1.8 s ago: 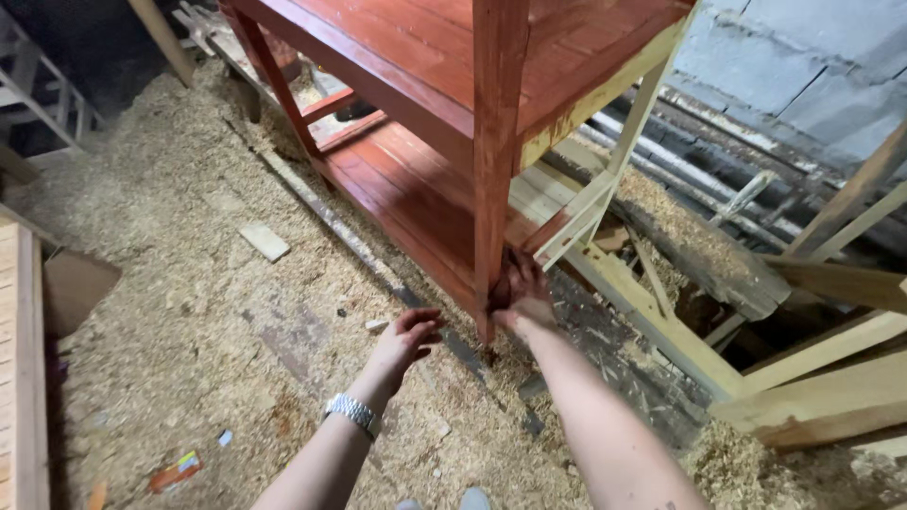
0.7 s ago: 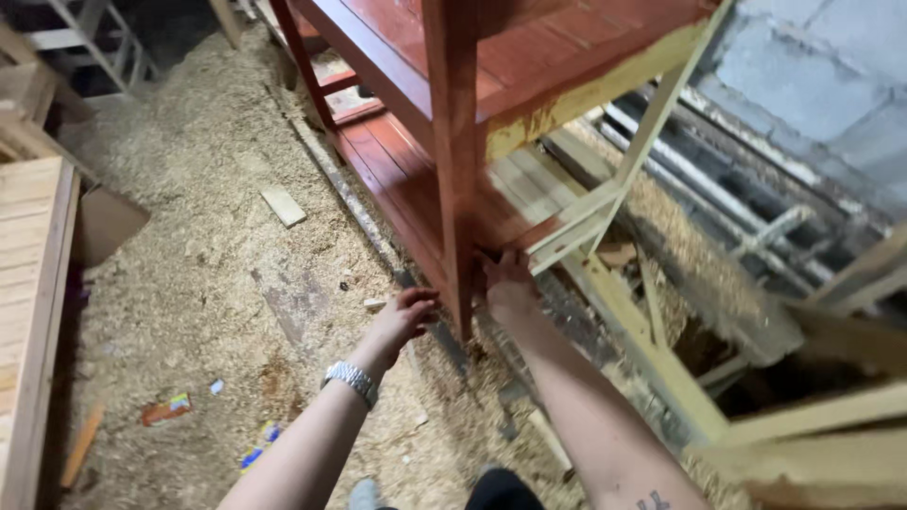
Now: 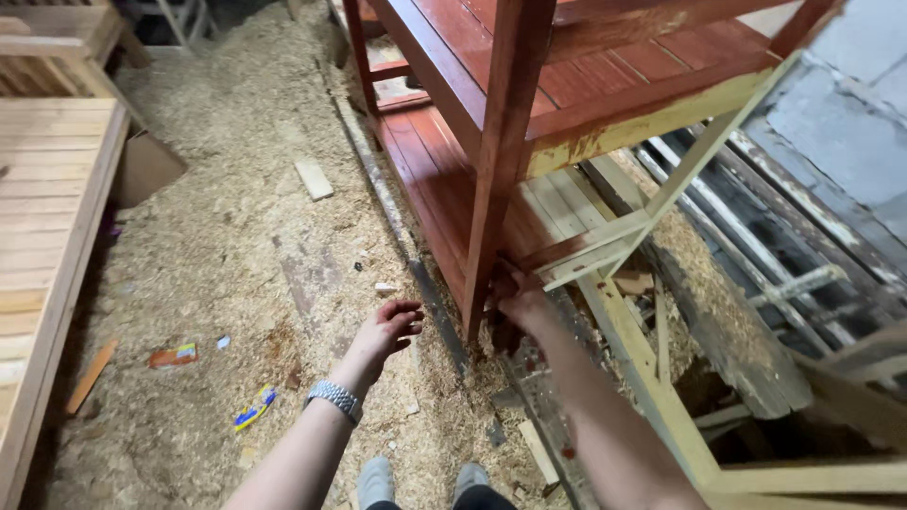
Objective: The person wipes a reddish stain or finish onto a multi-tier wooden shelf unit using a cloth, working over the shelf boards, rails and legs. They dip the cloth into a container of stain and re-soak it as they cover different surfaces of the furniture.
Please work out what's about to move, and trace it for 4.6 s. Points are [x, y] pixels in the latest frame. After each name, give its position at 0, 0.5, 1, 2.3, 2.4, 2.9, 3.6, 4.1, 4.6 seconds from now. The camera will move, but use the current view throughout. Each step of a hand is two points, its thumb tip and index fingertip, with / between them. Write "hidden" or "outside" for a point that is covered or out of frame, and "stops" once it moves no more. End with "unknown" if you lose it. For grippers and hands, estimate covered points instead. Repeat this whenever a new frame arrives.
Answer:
reddish-brown stained cloth: [505, 309] [525, 346] [501, 336] [514, 285] [542, 289] [500, 326] [524, 340] [617, 285] [687, 124]
left hand: [411, 315]/[418, 307] [419, 295]/[431, 289] [403, 298]/[415, 294] [402, 301]/[414, 296] [396, 300]/[408, 295] [413, 302]/[424, 297] [507, 322]/[514, 311] [506, 250]/[521, 243] [451, 181]/[465, 185]
right hand: [499, 290]/[501, 258] [539, 325]/[525, 300] [529, 291]/[512, 288] [518, 296]/[523, 257] [552, 298]/[548, 248] [494, 313]/[513, 295] [561, 354]/[549, 330] [607, 293]/[638, 284] [662, 116]/[732, 122]

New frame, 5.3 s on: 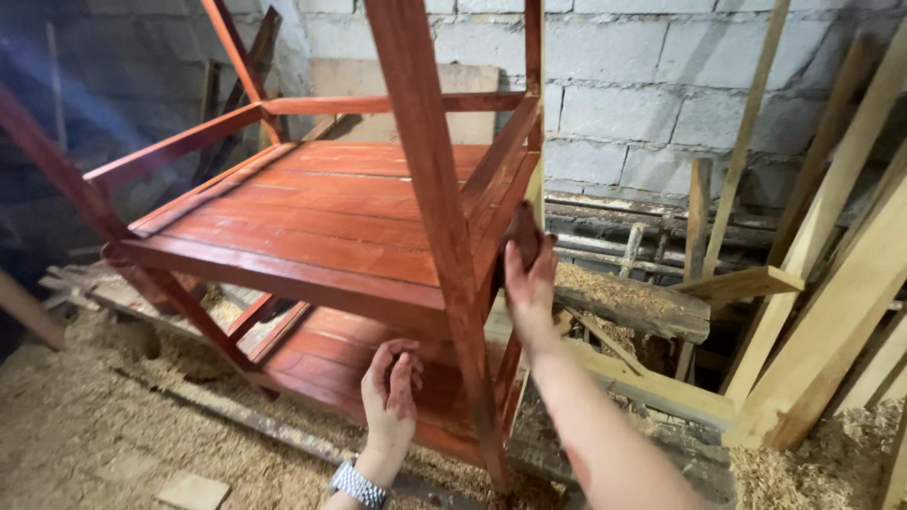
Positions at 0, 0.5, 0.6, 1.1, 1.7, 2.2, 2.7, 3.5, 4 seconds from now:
reddish-brown stained cloth: [523, 237] [495, 341] [497, 348] [442, 184] [502, 305] [512, 140] [473, 208] [532, 114] [476, 209]
left hand: [407, 354]/[417, 347] [412, 354]/[415, 343] [411, 355]/[415, 344] [403, 349]/[408, 334] [375, 320]/[381, 303] [366, 286]/[373, 271] [373, 252]/[382, 236] [399, 200]/[411, 188] [402, 220]/[406, 199]
right hand: [506, 245]/[535, 230] [480, 362]/[509, 322] [480, 367]/[506, 326] [435, 235]/[452, 183] [474, 327]/[500, 287] [505, 144]/[534, 122] [466, 228]/[499, 186] [522, 111]/[543, 98] [481, 230]/[498, 191]

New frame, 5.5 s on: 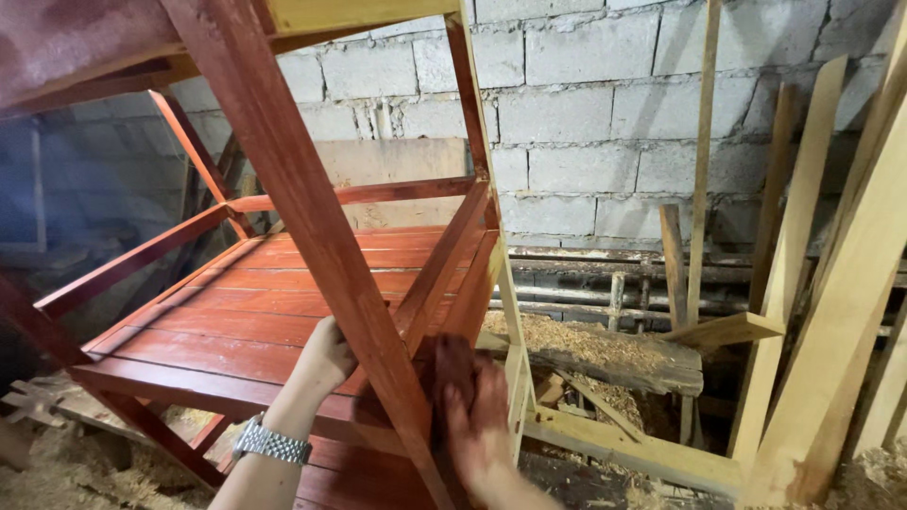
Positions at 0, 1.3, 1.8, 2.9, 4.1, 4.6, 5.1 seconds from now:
reddish-brown stained cloth: [453, 371] [457, 386] [500, 259] [450, 477] [503, 482] [508, 439] outside
left hand: [367, 342]/[379, 319] [388, 329]/[386, 320] [353, 355]/[364, 333] [339, 421]/[342, 398] outside outside outside
right hand: [454, 387]/[472, 352] [459, 402]/[475, 364] [498, 246]/[517, 235] [453, 498]/[462, 450] [508, 508]/[482, 480] [526, 457]/[493, 435] outside/[487, 488]

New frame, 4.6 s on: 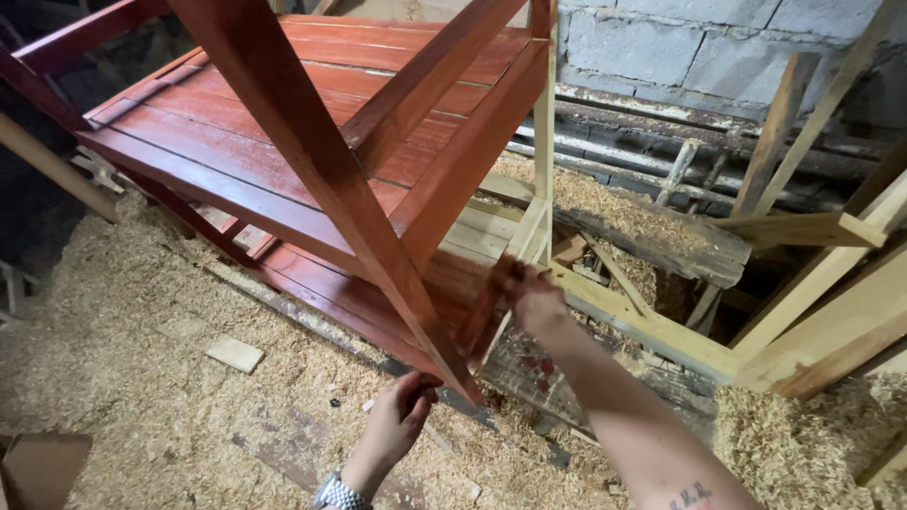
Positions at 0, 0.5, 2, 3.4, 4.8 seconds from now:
reddish-brown stained cloth: [506, 283] [486, 367] [489, 344] [491, 336] [497, 269]
left hand: [426, 394]/[438, 382] [425, 389]/[437, 380] [409, 405]/[422, 393] [405, 410]/[418, 398] [428, 403]/[441, 390]
right hand: [519, 302]/[493, 277] [465, 358]/[472, 319] [487, 346]/[486, 331] [508, 350]/[475, 346] [514, 290]/[473, 259]

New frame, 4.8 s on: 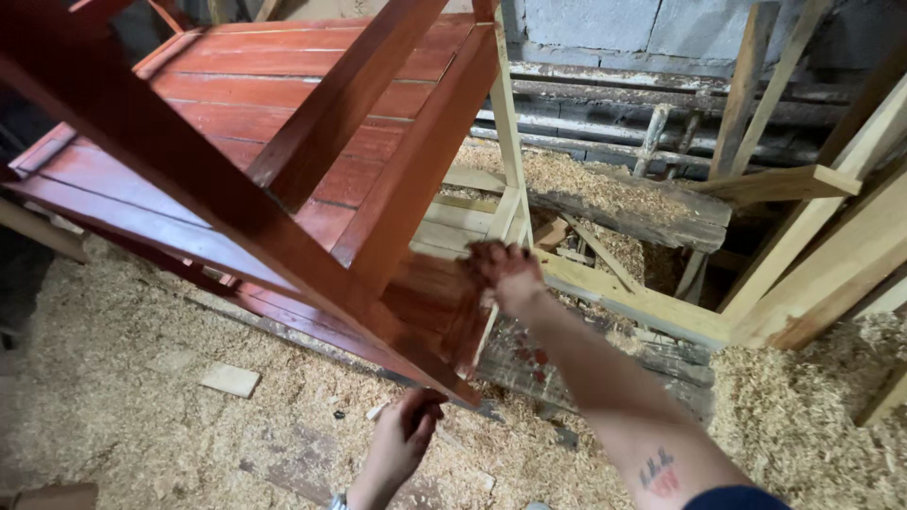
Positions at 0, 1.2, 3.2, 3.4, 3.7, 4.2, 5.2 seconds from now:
reddish-brown stained cloth: [483, 266] [522, 406] [180, 323] [180, 295] [144, 284] [178, 241] [114, 183]
right hand: [503, 286]/[457, 259] [534, 418]/[510, 371] [190, 306]/[201, 288] [173, 285]/[185, 269] [178, 256]/[190, 244] [218, 237]/[232, 226] [134, 175]/[145, 167]

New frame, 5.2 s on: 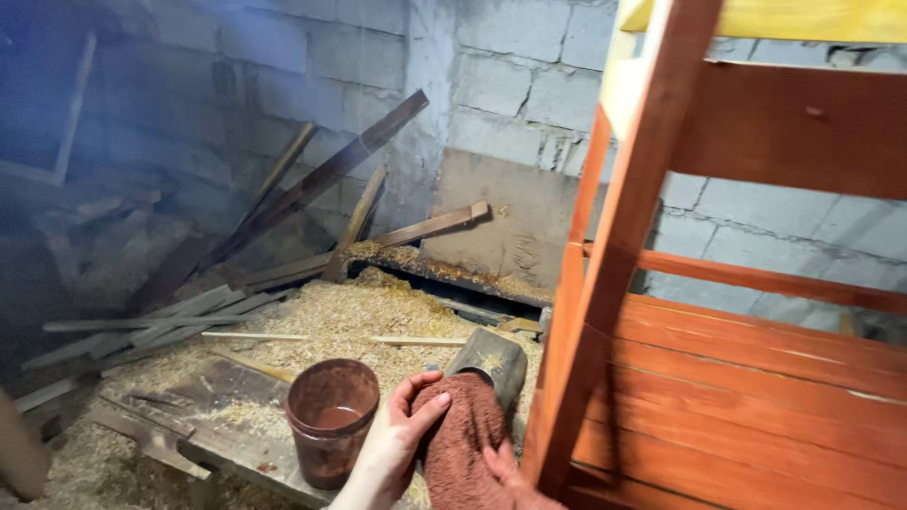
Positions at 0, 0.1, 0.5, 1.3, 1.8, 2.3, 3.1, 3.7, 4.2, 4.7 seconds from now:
reddish-brown stained cloth: [463, 442] [474, 436] [470, 420] [471, 344] [541, 289] [542, 301] [564, 300] [538, 301] [521, 303] [431, 332]
left hand: [441, 396]/[441, 376] [438, 392]/[433, 382] [461, 358]/[475, 353] [512, 292]/[526, 278] [586, 261]/[591, 262] [594, 278]/[594, 268] [590, 269]/[603, 266] [582, 262]/[592, 266] [553, 265]/[566, 264] [446, 277]/[458, 282]
right hand: [481, 430]/[451, 410] [481, 422]/[450, 407] [503, 414]/[479, 393] [503, 393]/[518, 378] [537, 431]/[518, 416] [504, 423]/[491, 419] [495, 432]/[491, 429] [486, 442]/[488, 440] [483, 471]/[490, 467] [421, 403]/[418, 395]

